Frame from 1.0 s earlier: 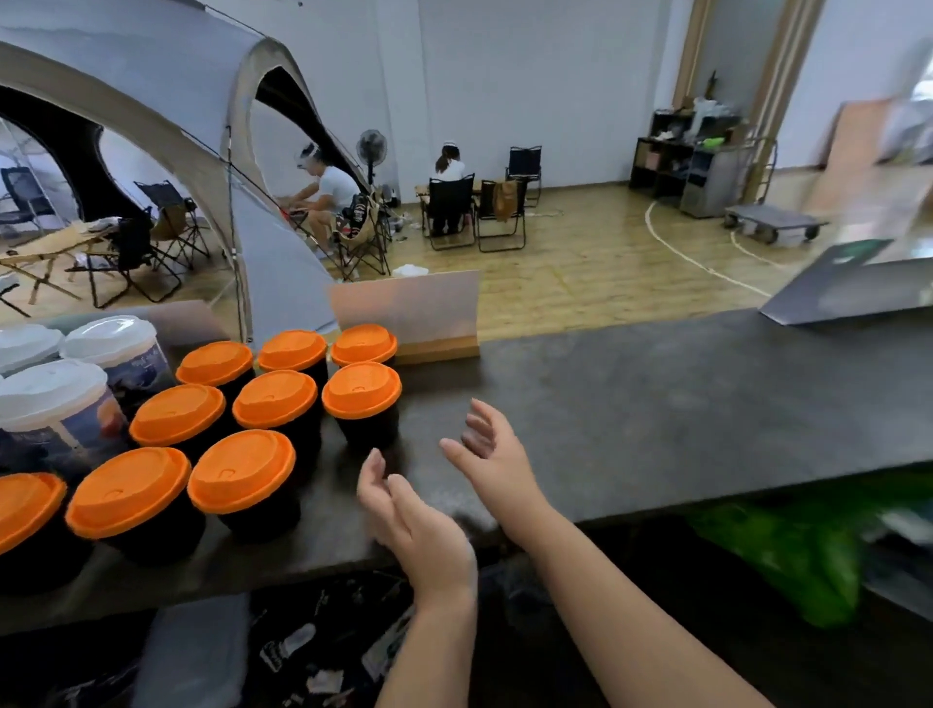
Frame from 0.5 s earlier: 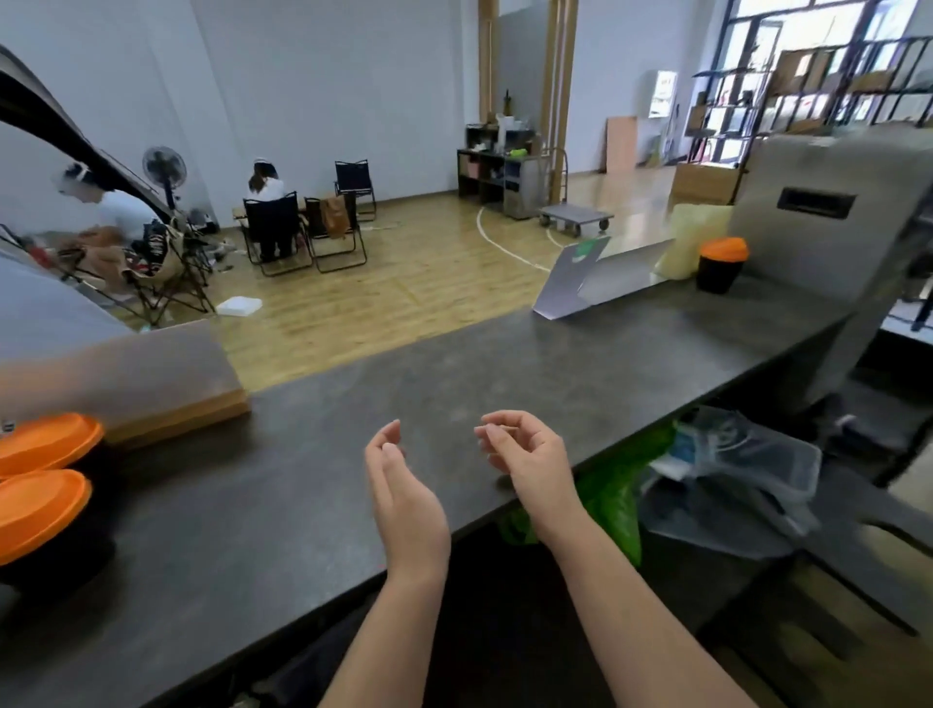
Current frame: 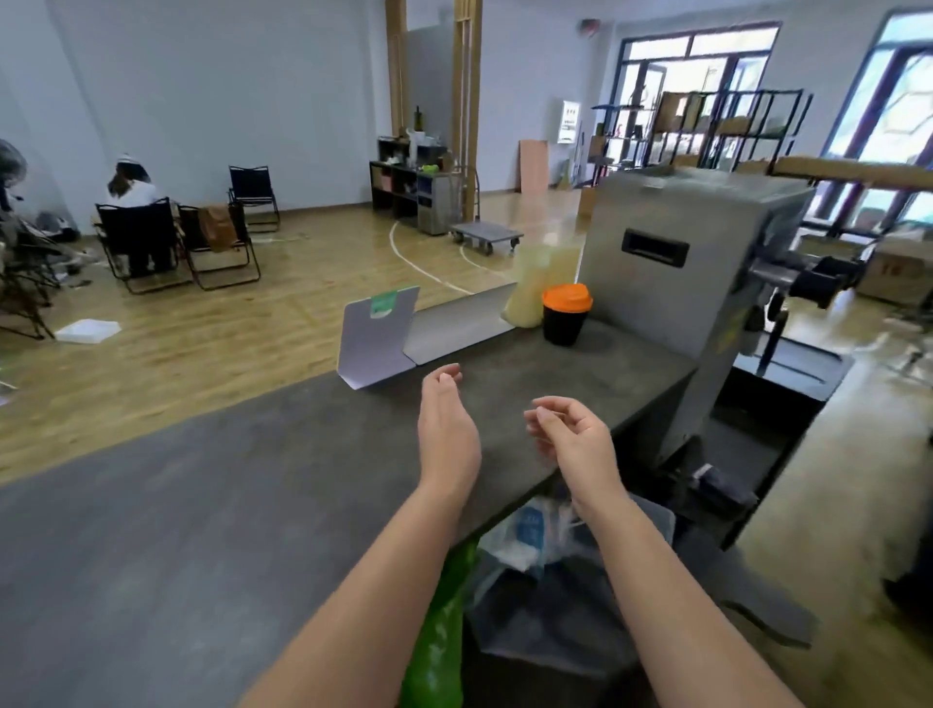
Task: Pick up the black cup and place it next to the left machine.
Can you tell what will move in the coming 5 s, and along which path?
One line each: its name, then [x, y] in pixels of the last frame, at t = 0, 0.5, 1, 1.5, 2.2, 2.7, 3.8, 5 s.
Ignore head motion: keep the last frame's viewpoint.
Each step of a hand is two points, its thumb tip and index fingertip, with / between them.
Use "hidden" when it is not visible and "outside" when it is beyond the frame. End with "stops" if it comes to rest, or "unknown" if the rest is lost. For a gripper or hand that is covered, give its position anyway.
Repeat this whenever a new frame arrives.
black cup with orange lid: [566, 314] [566, 314] [542, 306] [145, 442] outside outside outside outside
left hand: [444, 375]/[468, 367] [531, 303]/[532, 309] [514, 293]/[535, 295] [56, 468]/[106, 417] outside outside outside outside
right hand: [541, 413]/[531, 407] [599, 311]/[600, 307] [576, 302]/[566, 301] [200, 433]/[194, 412] outside outside outside outside

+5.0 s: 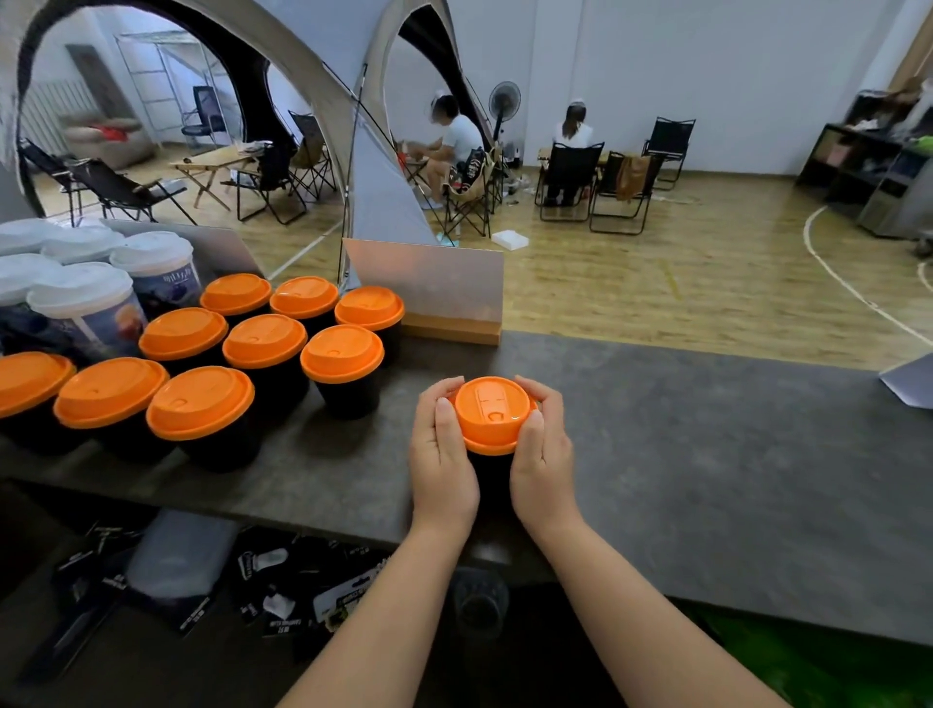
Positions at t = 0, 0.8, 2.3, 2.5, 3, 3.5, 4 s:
black cup with orange lid: [493, 434] [490, 436] [497, 437] [477, 443] [327, 459] [308, 435] [310, 433]
left hand: [440, 400]/[464, 384] [441, 404]/[465, 381] [516, 441]/[472, 381] [458, 425]/[439, 397] [275, 452]/[276, 424] [262, 440]/[260, 405] [256, 454]/[255, 413]
right hand: [528, 405]/[515, 381] [528, 411]/[510, 382] [534, 400]/[516, 384] [522, 408]/[501, 401] [362, 401]/[335, 430] [345, 397]/[331, 411] [366, 400]/[342, 406]

